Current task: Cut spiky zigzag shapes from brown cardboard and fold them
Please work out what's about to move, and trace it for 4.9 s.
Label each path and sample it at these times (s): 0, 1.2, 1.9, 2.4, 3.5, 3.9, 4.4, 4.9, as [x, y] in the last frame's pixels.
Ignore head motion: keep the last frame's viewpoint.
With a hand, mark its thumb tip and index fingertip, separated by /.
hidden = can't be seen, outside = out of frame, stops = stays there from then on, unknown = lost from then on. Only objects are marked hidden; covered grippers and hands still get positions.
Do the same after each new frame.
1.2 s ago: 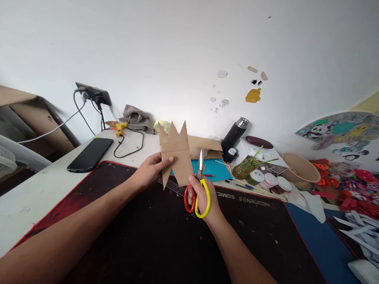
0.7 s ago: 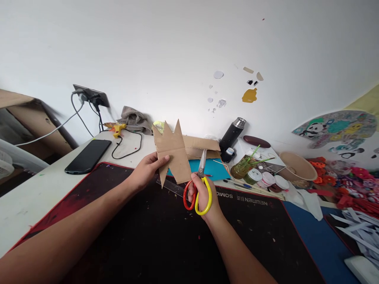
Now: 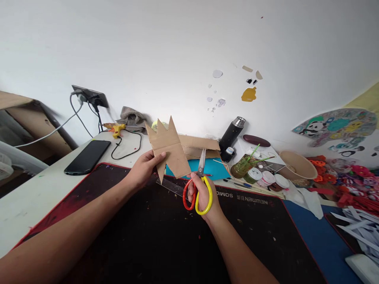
spiky brown cardboard cutout: [167, 148] [169, 148] [169, 148] [169, 148] [168, 151] [150, 138] [144, 135] [143, 134]
red and yellow scissors: [200, 185] [198, 184] [197, 185] [197, 184] [196, 184] [187, 190] [181, 194] [181, 195]
left hand: [168, 153]/[169, 153] [168, 153]/[170, 155] [168, 154]/[170, 154] [168, 153]/[169, 154] [170, 155]/[171, 158] [149, 138]/[151, 146] [144, 134]/[145, 142] [144, 135]/[145, 145]
right hand: [191, 170]/[189, 177] [189, 172]/[189, 178] [188, 172]/[186, 179] [187, 171]/[187, 181] [185, 172]/[187, 179] [181, 176]/[173, 182] [176, 192]/[166, 186] [176, 194]/[165, 186]

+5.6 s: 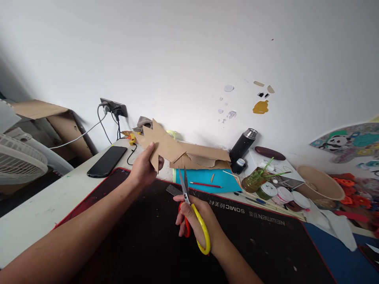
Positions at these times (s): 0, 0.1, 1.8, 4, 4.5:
spiky brown cardboard cutout: [159, 144] [160, 143] [164, 147] [165, 148] [166, 150]
left hand: [157, 140]/[156, 147] [159, 141]/[157, 149] [168, 151]/[169, 151] [169, 153]/[169, 155] [170, 154]/[170, 155]
right hand: [180, 199]/[173, 200] [180, 199]/[173, 200] [178, 200]/[174, 202] [170, 208]/[176, 204] [179, 198]/[180, 212]

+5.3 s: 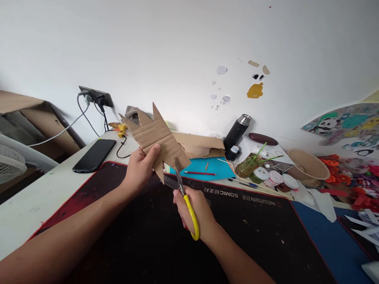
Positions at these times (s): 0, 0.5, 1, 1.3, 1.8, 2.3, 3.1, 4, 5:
right hand: [173, 190]/[174, 203] [164, 197]/[171, 198] [170, 189]/[173, 200] [173, 187]/[176, 202] [174, 187]/[176, 204] [173, 188]/[176, 204] [162, 203]/[171, 201] [171, 191]/[177, 206] [167, 196]/[173, 203]

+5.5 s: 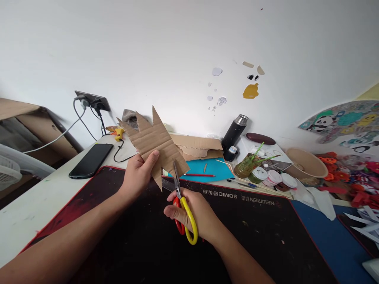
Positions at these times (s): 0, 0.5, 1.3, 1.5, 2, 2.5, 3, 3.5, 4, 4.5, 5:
right hand: [158, 212]/[169, 202] [159, 210]/[168, 199] [162, 210]/[167, 194] [164, 197]/[170, 200] [173, 189]/[174, 204] [173, 190]/[176, 206] [173, 191]/[176, 206] [174, 191]/[177, 206] [172, 192]/[174, 207] [166, 195]/[170, 203] [170, 190]/[175, 206]

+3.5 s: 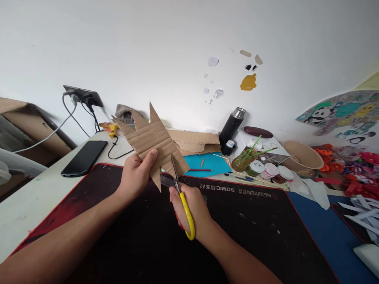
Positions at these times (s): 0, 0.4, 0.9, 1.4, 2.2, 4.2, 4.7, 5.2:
right hand: [171, 187]/[174, 201] [169, 188]/[171, 202] [162, 190]/[167, 199] [166, 186]/[172, 202] unknown

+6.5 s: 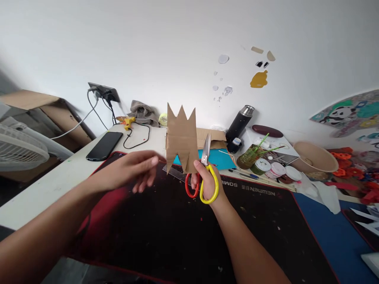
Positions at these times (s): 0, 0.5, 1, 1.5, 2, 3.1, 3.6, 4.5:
spiky brown cardboard cutout: [182, 140] [183, 142] [183, 142] [193, 138] [179, 122] [162, 105] [169, 112] [178, 122]
red and yellow scissors: [203, 172] [203, 172] [201, 173] [201, 173] [198, 174] [183, 183] stops
right hand: [193, 158]/[194, 169] [195, 158]/[196, 174] [192, 159]/[194, 172] [192, 159]/[195, 172] [191, 159]/[184, 168] [174, 184]/[167, 175] [172, 176]/[171, 178] [172, 175]/[171, 180]

